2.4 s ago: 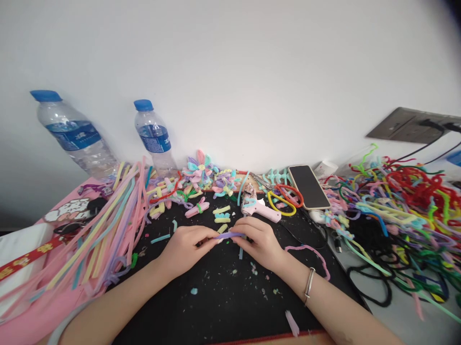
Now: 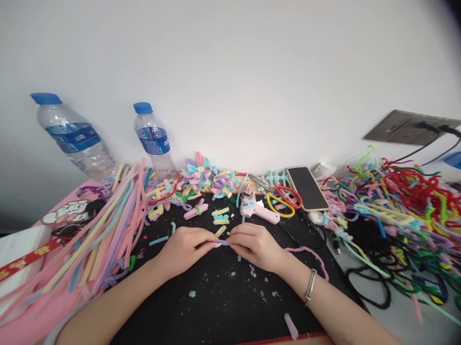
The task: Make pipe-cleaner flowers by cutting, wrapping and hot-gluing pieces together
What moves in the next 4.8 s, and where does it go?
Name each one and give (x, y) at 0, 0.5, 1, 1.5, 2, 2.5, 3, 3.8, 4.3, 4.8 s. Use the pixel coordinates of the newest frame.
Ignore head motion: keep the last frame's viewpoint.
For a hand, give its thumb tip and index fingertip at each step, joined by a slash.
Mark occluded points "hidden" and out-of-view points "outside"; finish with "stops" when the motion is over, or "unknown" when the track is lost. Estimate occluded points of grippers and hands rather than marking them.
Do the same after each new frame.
short purple pipe cleaner: (223, 242) (224, 239) (225, 232) (225, 233) (225, 233) (224, 238) (225, 242) stops
left hand: (216, 240)/(220, 243) (214, 237)/(217, 240) (211, 233)/(215, 237) (211, 233)/(211, 241) (210, 233)/(210, 242) (217, 242)/(223, 237) (218, 239)/(223, 243) (221, 245)/(222, 247) stops
right hand: (231, 245)/(226, 246) (234, 241)/(229, 244) (238, 233)/(232, 229) (237, 233)/(232, 230) (237, 232)/(233, 231) (233, 238)/(230, 237) (229, 244)/(225, 244) (232, 243)/(222, 241) (234, 239)/(224, 239) (230, 239)/(222, 239)

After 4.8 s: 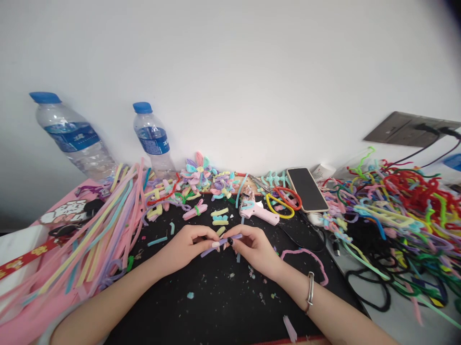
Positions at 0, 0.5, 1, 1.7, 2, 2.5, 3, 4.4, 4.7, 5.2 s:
short purple pipe cleaner: (222, 242) (222, 244) (221, 246) (214, 232) (212, 230) (208, 220) (205, 216) stops
red and yellow handled scissors: (274, 196) (274, 196) (274, 196) (270, 193) (273, 196) (275, 195) (238, 226) (236, 231) stops
left hand: (218, 242)/(220, 247) (218, 242)/(221, 247) (219, 245)/(221, 244) (216, 230)/(213, 227) (215, 227)/(212, 225) (208, 219)/(206, 217) (204, 216)/(201, 213) stops
right hand: (229, 240)/(221, 240) (226, 243)/(223, 241) (224, 244)/(227, 245) (270, 204)/(267, 195) (284, 204)/(280, 192) (272, 203)/(277, 200) (242, 235)/(246, 229) (237, 240)/(245, 236) (236, 240)/(245, 237) (235, 241)/(248, 239)

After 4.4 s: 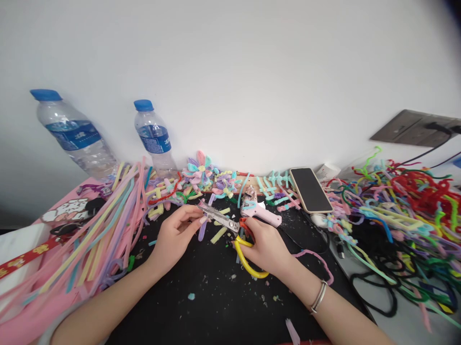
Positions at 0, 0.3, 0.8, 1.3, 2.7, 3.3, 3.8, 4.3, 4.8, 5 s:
red and yellow handled scissors: (238, 232) (238, 232) (238, 231) (240, 228) (280, 197) (285, 199) stops
pink hot glue gun: (256, 210) (256, 210) (256, 210) (256, 210) (256, 210) (257, 203) (252, 220) (248, 223) stops
left hand: (204, 217)/(202, 215) (203, 217)/(202, 216) (204, 218)/(202, 216) (205, 216)/(202, 214) (211, 221)/(209, 219) (208, 217)/(207, 213) (211, 219)/(207, 215) (212, 221)/(207, 221) stops
right hand: (239, 241)/(247, 237) (238, 241)/(247, 238) (237, 242)/(250, 240) (238, 235)/(253, 239) (282, 197)/(281, 189) (265, 214)/(262, 201) (248, 230)/(249, 234) (244, 233)/(247, 239) stops

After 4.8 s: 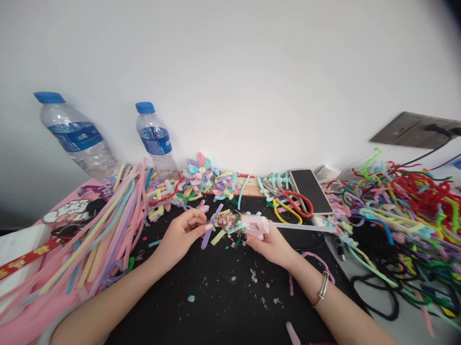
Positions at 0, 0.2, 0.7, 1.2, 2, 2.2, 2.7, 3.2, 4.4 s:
short purple pipe cleaner: (211, 225) (211, 225) (211, 225) (211, 226) (210, 222) (210, 223) (221, 246) (221, 250) (221, 244)
pink hot glue gun: (247, 225) (247, 225) (248, 224) (249, 224) (257, 217) (257, 208) (257, 212) stops
left hand: (211, 224)/(205, 224) (211, 224)/(205, 225) (211, 224)/(204, 225) (212, 223)/(204, 224) (212, 220)/(205, 220) (211, 222)/(206, 221) (222, 243)/(220, 239) (222, 246)/(223, 241) (218, 243)/(226, 241)
right hand: (243, 236)/(245, 240) (244, 236)/(246, 240) (245, 235)/(246, 239) (245, 234)/(246, 238) (256, 221)/(256, 214) (262, 214)/(262, 202) (246, 232)/(240, 226) (243, 233)/(248, 247) (239, 238)/(242, 251)

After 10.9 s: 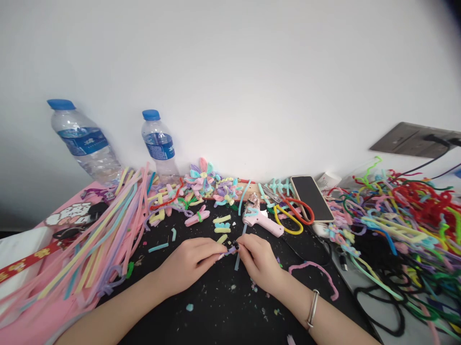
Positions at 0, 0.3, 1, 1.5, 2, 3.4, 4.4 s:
short purple pipe cleaner: (227, 251) (227, 251) (219, 250) (219, 249) (224, 251) (219, 256) (221, 257)
left hand: (219, 253)/(229, 253) (219, 253)/(229, 254) (218, 252)/(226, 246) (218, 250)/(226, 244) (218, 252)/(227, 251) (223, 250)/(225, 262) (224, 254)/(227, 265)

